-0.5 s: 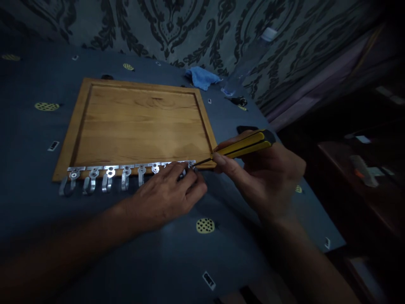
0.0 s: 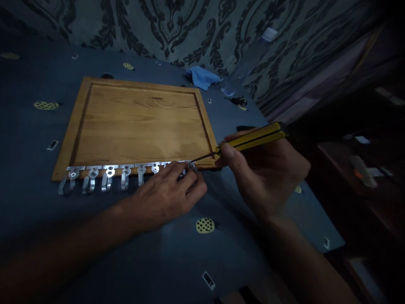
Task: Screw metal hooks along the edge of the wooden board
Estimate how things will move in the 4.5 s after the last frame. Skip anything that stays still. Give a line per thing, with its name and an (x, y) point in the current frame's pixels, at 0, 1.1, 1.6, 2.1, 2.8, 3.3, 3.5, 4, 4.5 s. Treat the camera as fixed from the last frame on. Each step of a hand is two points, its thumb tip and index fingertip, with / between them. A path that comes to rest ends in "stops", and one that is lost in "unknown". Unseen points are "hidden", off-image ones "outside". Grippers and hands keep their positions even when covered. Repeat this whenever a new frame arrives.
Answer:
yellow and black screwdriver: (243, 144) (237, 146) (244, 140) (239, 142) (236, 149) (237, 143) (236, 141) (235, 147) (235, 146)
right hand: (219, 146)/(226, 140) (208, 150)/(219, 152) (220, 141)/(227, 137) (213, 146)/(221, 140) (209, 153)/(214, 150) (208, 149)/(219, 141) (213, 146)/(218, 139) (206, 151)/(219, 152) (207, 151)/(217, 147)

